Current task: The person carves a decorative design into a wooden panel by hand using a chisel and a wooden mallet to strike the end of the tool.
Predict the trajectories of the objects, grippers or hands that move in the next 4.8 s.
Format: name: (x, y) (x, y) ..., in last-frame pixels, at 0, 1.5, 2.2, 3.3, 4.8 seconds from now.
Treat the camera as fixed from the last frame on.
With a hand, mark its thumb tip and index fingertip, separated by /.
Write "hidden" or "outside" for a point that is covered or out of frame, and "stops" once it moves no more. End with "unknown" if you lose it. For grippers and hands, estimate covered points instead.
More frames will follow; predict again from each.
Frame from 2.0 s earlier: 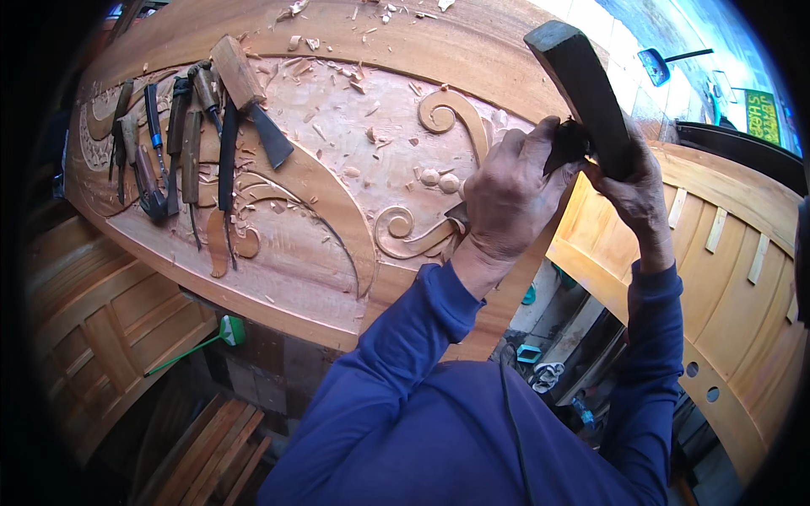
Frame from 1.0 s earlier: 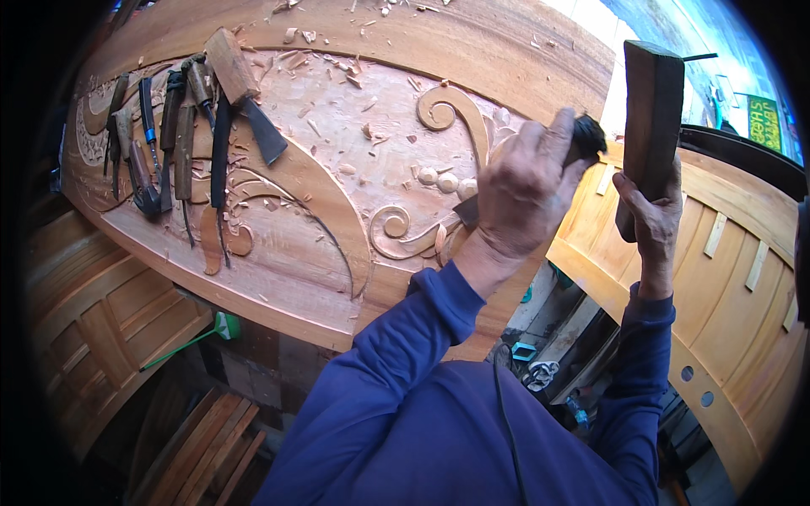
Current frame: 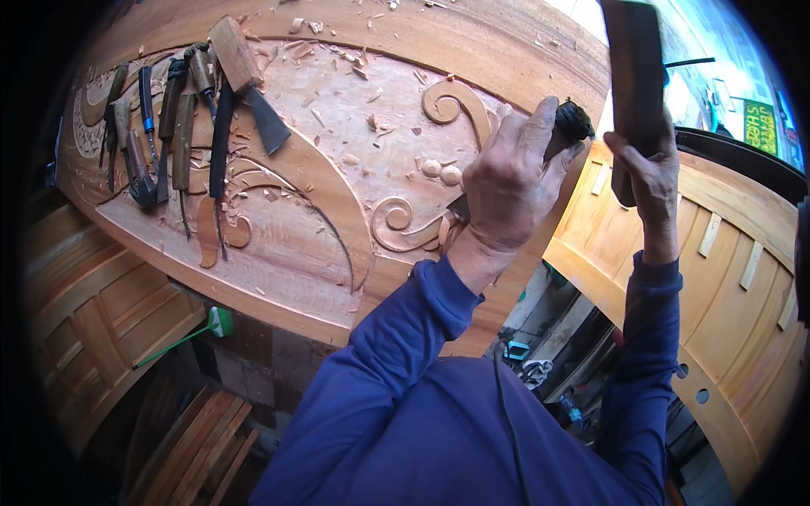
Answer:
wide-bladed chisel with dark handle: (520, 163) (510, 181) (504, 184) (539, 220) (498, 191)
dark wooden block mallet: (637, 91) (592, 106) (631, 119) (645, 169) (655, 144)
left hand: (570, 149)/(553, 100) (561, 171)/(547, 121) (554, 172)/(543, 124) (586, 227)/(593, 165) (548, 183)/(537, 132)
right hand: (611, 142)/(632, 98) (587, 174)/(604, 113) (603, 166)/(627, 124) (608, 214)/(645, 177) (611, 181)/(640, 142)

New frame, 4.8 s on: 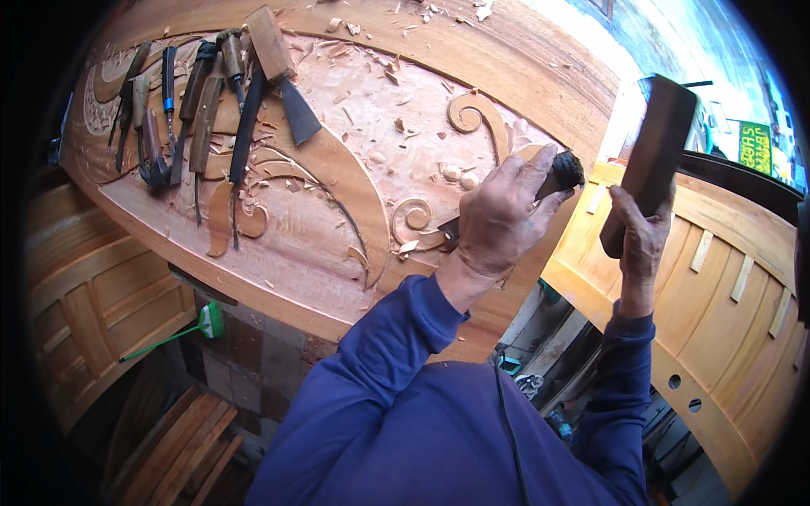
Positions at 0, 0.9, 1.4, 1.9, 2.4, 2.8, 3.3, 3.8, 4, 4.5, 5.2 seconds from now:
wide-bladed chisel with dark handle: (511, 199) (506, 218) (482, 349) (413, 355) (496, 344) (446, 307) (429, 178) (505, 172) (503, 170) (508, 200) (503, 204)
dark wooden block mallet: (653, 161) (635, 191) (593, 239) (528, 85) (561, 131) (561, 131) (531, 103) (634, 356) (595, 350) (595, 346) (634, 196)
left hand: (557, 194)/(550, 146) (551, 227)/(557, 173) (519, 376)/(550, 337) (448, 363)/(470, 327) (480, 346)/(499, 307) (418, 312)/(450, 274) (469, 133)/(485, 127) (563, 129)/(559, 138) (564, 129)/(560, 138) (573, 177)/(560, 181) (566, 193)/(558, 191)
right hand: (612, 195)/(639, 160) (588, 235)/(624, 194) (557, 265)/(595, 233) (520, 136)/(546, 84) (504, 359)/(500, 310) (467, 342)/(492, 294) (511, 141)/(566, 109) (555, 330)/(586, 329) (514, 344)/(545, 338) (515, 343)/(552, 337) (604, 248)/(650, 208)

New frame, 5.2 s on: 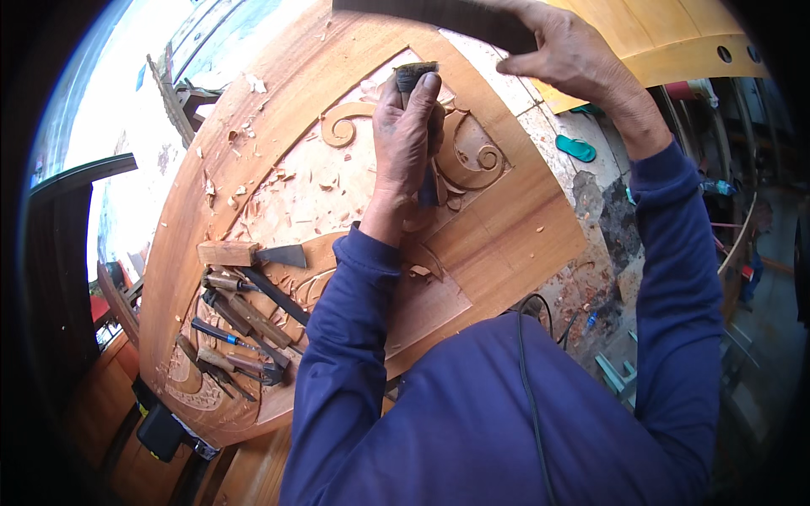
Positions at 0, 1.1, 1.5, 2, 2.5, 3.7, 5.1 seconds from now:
wide-bladed chisel with dark handle: (423, 137) (467, 129) (429, 122) (426, 127) (427, 132) (456, 144) (496, 198)
dark wooden block mallet: (443, 13) (590, 22) outside outside (439, 24) (553, 26) (592, 178)
left hand: (432, 75)/(435, 78) (507, 75)/(455, 52) (453, 60)/(397, 56) (443, 76)/(385, 64) (448, 78)/(392, 65) (499, 104)/(452, 72) (547, 210)/(546, 165)
right hand: (506, 57)/outside (596, 86)/(597, 37) (566, 46)/(556, 2) (495, 47)/outside (499, 72)/(463, 21) (548, 87)/(553, 34) (551, 236)/(599, 197)

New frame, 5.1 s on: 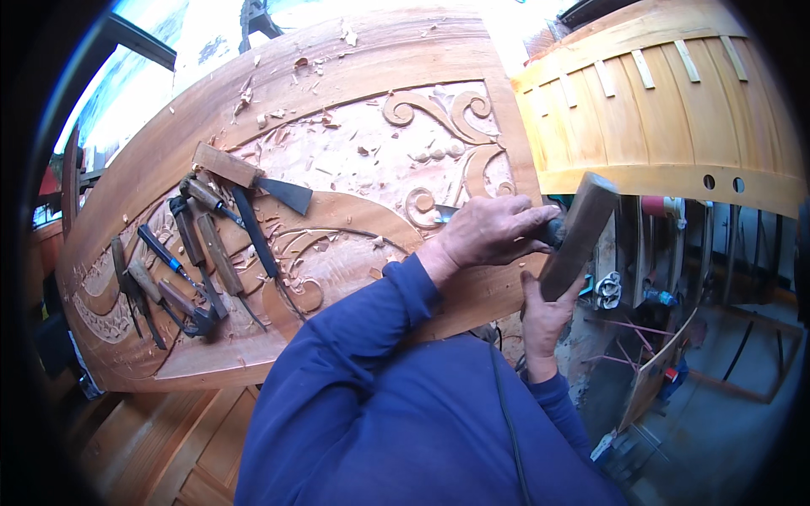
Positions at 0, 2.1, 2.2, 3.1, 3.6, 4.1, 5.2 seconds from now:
wide-bladed chisel with dark handle: (501, 223) (470, 288) (486, 279) (518, 250) (496, 249) (435, 282) (428, 270)
dark wooden block mallet: (576, 237) (446, 308) (446, 308) (372, 327) (194, 308) (200, 298) (200, 298)
left hand: (538, 247)/(553, 209) (485, 316)/(510, 284) (487, 319)/(511, 284) (348, 348)/(357, 315) (212, 317)/(186, 321) (376, 309)/(376, 278) (462, 276)/(433, 270)
right hand: (527, 274)/(575, 255) (493, 327)/(485, 283) (505, 320)/(500, 279) (518, 269)/(510, 245) (486, 273)/(498, 240) (438, 303)/(447, 269) (430, 318)/(439, 297)

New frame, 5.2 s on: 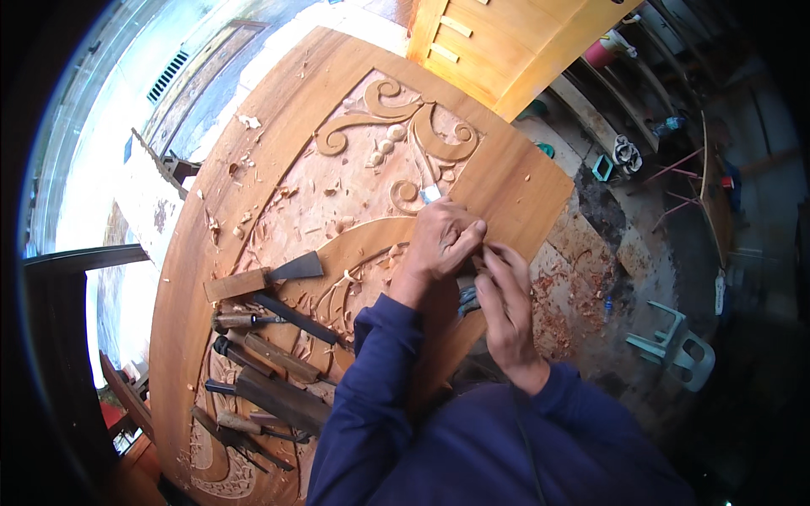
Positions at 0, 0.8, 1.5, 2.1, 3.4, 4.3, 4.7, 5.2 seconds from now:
wide-bladed chisel with dark handle: (453, 245) (449, 250) (454, 245) (460, 244) (467, 226) (463, 235) (447, 213) (458, 229)
left hand: (483, 228)/(459, 242) (481, 229)/(457, 246) (482, 222)/(471, 245) (496, 241)/(476, 244) (510, 232)/(488, 231) (499, 228)/(481, 237) (474, 190)/(473, 217) (490, 211)/(479, 230)
right hand: (485, 282)/(480, 259) (465, 272)/(468, 258) (472, 267)/(467, 258) (481, 267)/(477, 262) (495, 254)/(486, 256) (488, 255)/(481, 244) (477, 245)/(469, 239) (486, 249)/(479, 248)

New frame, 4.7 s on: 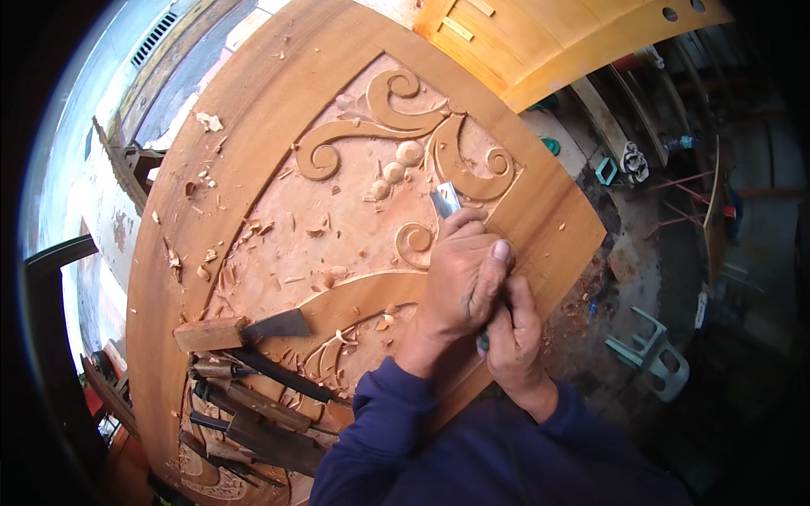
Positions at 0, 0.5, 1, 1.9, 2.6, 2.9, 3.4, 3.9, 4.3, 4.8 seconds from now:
wide-bladed chisel with dark handle: (466, 264) (478, 288) (483, 282) (478, 271) (478, 269) (471, 258) (477, 250) (469, 250) (475, 247) (475, 241)
left hand: (509, 252)/(499, 278) (522, 277)/(503, 293) (535, 280)/(512, 288) (520, 245)/(505, 272) (516, 232)/(506, 265) (506, 216)/(500, 255) (507, 206)/(505, 239) (499, 198)/(500, 232) (499, 194)/(500, 232) (499, 184)/(502, 223)
right hand: (495, 304)/(485, 293) (508, 317)/(498, 312) (516, 308)/(503, 290) (510, 296)/(501, 288) (510, 287)/(500, 287) (503, 282)/(496, 272) (506, 265)/(496, 251) (497, 259)/(488, 249) (504, 262)/(493, 249) (508, 251)/(500, 234)

